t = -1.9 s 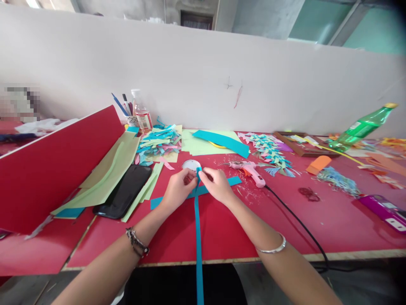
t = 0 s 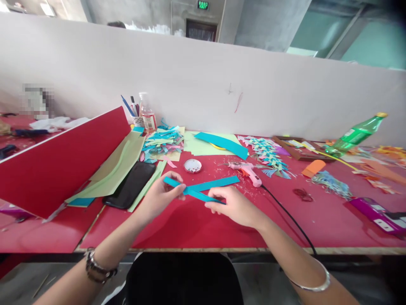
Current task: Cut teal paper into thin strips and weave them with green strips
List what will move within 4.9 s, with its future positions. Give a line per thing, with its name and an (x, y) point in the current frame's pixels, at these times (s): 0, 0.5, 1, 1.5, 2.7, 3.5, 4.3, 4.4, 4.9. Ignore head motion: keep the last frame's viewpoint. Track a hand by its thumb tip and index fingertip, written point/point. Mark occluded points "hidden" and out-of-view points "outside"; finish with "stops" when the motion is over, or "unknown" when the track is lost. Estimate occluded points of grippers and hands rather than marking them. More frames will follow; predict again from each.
folded teal paper strip: (208, 199) (217, 215) (212, 214) (203, 216) (224, 217) (223, 211) (205, 219) (209, 219) (219, 217)
left hand: (187, 185)/(181, 183) (183, 220)/(185, 215) (187, 222)/(189, 219) (188, 220)/(187, 219) (180, 221)/(179, 219) (174, 224)/(181, 225) (186, 252)/(183, 227) (187, 253)/(184, 227) (192, 259)/(199, 223)
right hand: (206, 205)/(213, 212) (213, 219)/(213, 222) (212, 218)/(205, 211) (207, 218)/(203, 219) (192, 218)/(194, 222) (192, 218)/(195, 221) (195, 218)/(199, 220) (198, 217)/(202, 219) (209, 217)/(213, 220)

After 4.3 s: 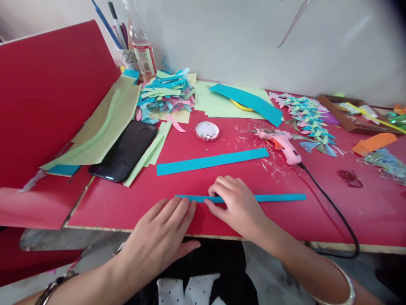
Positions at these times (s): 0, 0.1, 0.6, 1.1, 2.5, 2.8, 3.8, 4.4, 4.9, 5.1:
folded teal paper strip: (221, 200) (225, 200) (238, 199) (239, 198) (235, 197) (236, 198) (237, 197) (238, 197) (240, 197) (239, 193)
left hand: (195, 236)/(192, 207) (196, 235)/(193, 206) (201, 239)/(212, 203) (203, 239)/(215, 201) (222, 243)/(232, 200) (222, 242)/(231, 200) (203, 231)/(215, 201) (201, 231)/(218, 201) (204, 232)/(216, 200) (226, 225)/(224, 194)
right hand: (208, 198)/(212, 200) (212, 197)/(217, 199) (226, 198)/(230, 201) (228, 194)/(233, 200) (237, 196)/(239, 199) (236, 195)/(240, 199) (241, 197)/(244, 199) (259, 196)/(263, 200) (264, 200)/(267, 203) (258, 199)/(254, 202)

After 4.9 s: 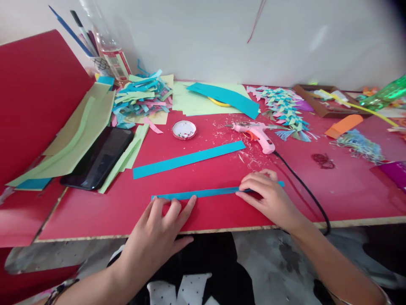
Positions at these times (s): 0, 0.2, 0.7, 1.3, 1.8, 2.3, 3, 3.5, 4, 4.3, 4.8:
folded teal paper strip: (217, 191) (214, 188) (209, 195) (202, 196) (208, 195) (206, 195) (207, 194) (204, 194) (203, 196) (198, 197) (195, 195)
left hand: (184, 230)/(193, 197) (202, 220)/(200, 191) (210, 198)/(204, 198) (202, 194)/(195, 196) (201, 192)/(195, 195) (203, 202)/(217, 196) (203, 202)/(218, 196) (201, 201)/(219, 196) (147, 207)/(175, 196) (123, 217)/(149, 201) (127, 222)/(158, 207)
right hand: (239, 192)/(242, 195) (232, 192)/(230, 195) (222, 195)/(222, 198) (224, 190)/(230, 193) (224, 188)/(230, 192) (224, 188)/(229, 191) (240, 187)/(242, 189) (255, 183)/(258, 186) (259, 182)/(261, 185) (258, 182)/(260, 185) (156, 263)/(160, 208)

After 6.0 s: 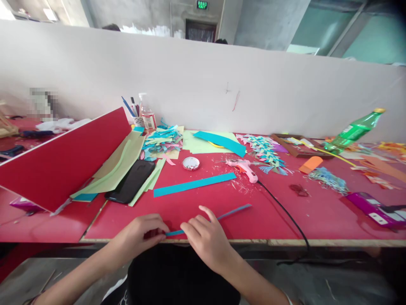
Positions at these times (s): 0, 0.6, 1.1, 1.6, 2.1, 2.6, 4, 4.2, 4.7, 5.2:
folded teal paper strip: (214, 220) (216, 214) (193, 224) (198, 222) (193, 225) (205, 202) (198, 200) (197, 202) (192, 205) (194, 206)
left hand: (163, 234)/(167, 237) (174, 224)/(167, 235) (161, 224)/(152, 231) (172, 219)/(166, 227) (176, 219)/(176, 227) (169, 193)/(177, 186) (204, 175)/(201, 182) (202, 175)/(203, 183) (197, 165)/(195, 175) (196, 164)/(193, 176)
right hand: (189, 228)/(182, 229) (185, 226)/(185, 230) (226, 220)/(223, 228) (226, 208)/(219, 196) (195, 221)/(201, 234) (211, 203)/(213, 220) (199, 161)/(201, 169) (200, 162)/(201, 171) (196, 166)/(199, 175) (196, 168)/(199, 178)

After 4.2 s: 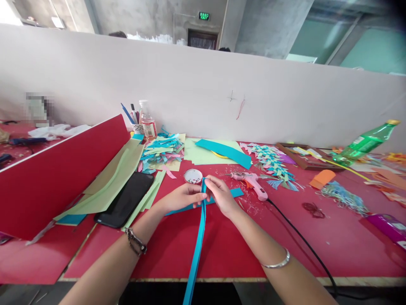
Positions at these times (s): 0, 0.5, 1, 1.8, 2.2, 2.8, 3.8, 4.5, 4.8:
folded teal paper strip: (202, 229) (196, 231) (198, 232) (191, 231) (197, 227) (196, 222) (198, 217) (194, 215) (203, 211)
left hand: (207, 196)/(208, 203) (201, 182)/(199, 193) (201, 181)/(197, 194) (200, 180)/(196, 194) (203, 182)/(200, 196) (202, 182)/(200, 197) (204, 185)/(203, 197) (202, 182)/(200, 197) (203, 182)/(197, 197)

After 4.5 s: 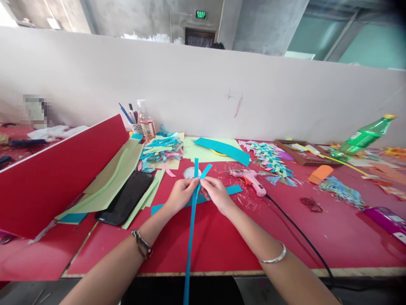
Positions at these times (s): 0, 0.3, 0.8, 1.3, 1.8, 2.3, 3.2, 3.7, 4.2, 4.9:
folded teal paper strip: (193, 212) (202, 208) (197, 204) (198, 201) (200, 194) (199, 190) (193, 188) (198, 183) (199, 181) (198, 177)

